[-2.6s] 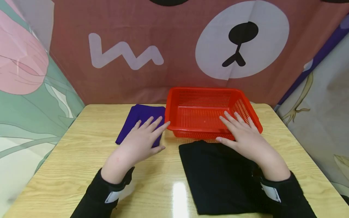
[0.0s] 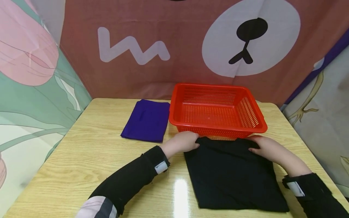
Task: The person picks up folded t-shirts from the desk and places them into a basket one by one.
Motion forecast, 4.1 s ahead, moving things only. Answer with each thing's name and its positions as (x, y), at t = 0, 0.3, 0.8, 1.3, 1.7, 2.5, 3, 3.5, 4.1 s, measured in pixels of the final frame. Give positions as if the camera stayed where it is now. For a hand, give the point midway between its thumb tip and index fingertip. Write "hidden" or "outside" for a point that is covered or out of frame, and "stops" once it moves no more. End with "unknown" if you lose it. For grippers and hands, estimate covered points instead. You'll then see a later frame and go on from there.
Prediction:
folded black t-shirt: (232, 173) (232, 173) (233, 173) (233, 173) (234, 173) (231, 163) (227, 151) (225, 128) (226, 112)
left hand: (201, 144) (203, 143) (203, 143) (203, 141) (202, 143) (201, 135) (200, 128) (198, 107) (201, 81)
right hand: (248, 146) (249, 146) (248, 144) (252, 146) (255, 144) (264, 137) (267, 127) (274, 112) (280, 88)

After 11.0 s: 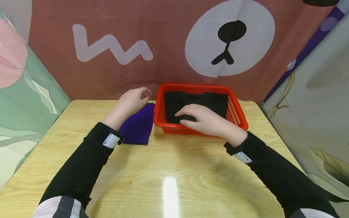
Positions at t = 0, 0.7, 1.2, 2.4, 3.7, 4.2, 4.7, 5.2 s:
folded purple t-shirt: (139, 124) (139, 124) (131, 123) (132, 133) (129, 143) (130, 152) (136, 161) (140, 166)
left hand: (151, 96) (125, 111) (118, 119) (120, 130) unknown
right hand: (179, 121) (152, 149) (149, 142) (145, 161) (147, 156) (148, 170) (152, 181) (161, 165)

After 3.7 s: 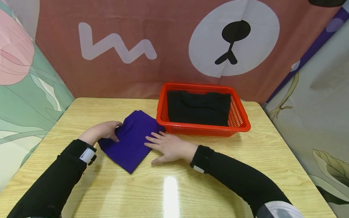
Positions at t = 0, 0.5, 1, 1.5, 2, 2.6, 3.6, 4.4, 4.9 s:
folded purple t-shirt: (133, 140) (133, 150) (139, 158) (143, 164) (149, 167) (160, 169) (183, 164) (195, 165) (198, 166)
right hand: (149, 154) (150, 168) (154, 178) (163, 163) (169, 164) (178, 170) (202, 168) (214, 165) (218, 155)

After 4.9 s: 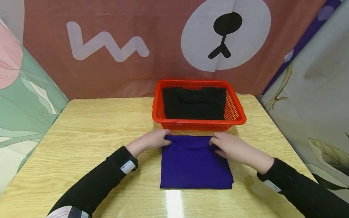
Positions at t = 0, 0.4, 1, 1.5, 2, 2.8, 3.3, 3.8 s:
folded purple t-shirt: (195, 162) (195, 162) (195, 162) (194, 164) (192, 160) (192, 138) (193, 124) hidden
left hand: (173, 140) (170, 140) (169, 142) (166, 143) (162, 142) (162, 130) (161, 112) unknown
right hand: (215, 150) (215, 140) (216, 142) (220, 143) (222, 138) (228, 124) (230, 106) unknown

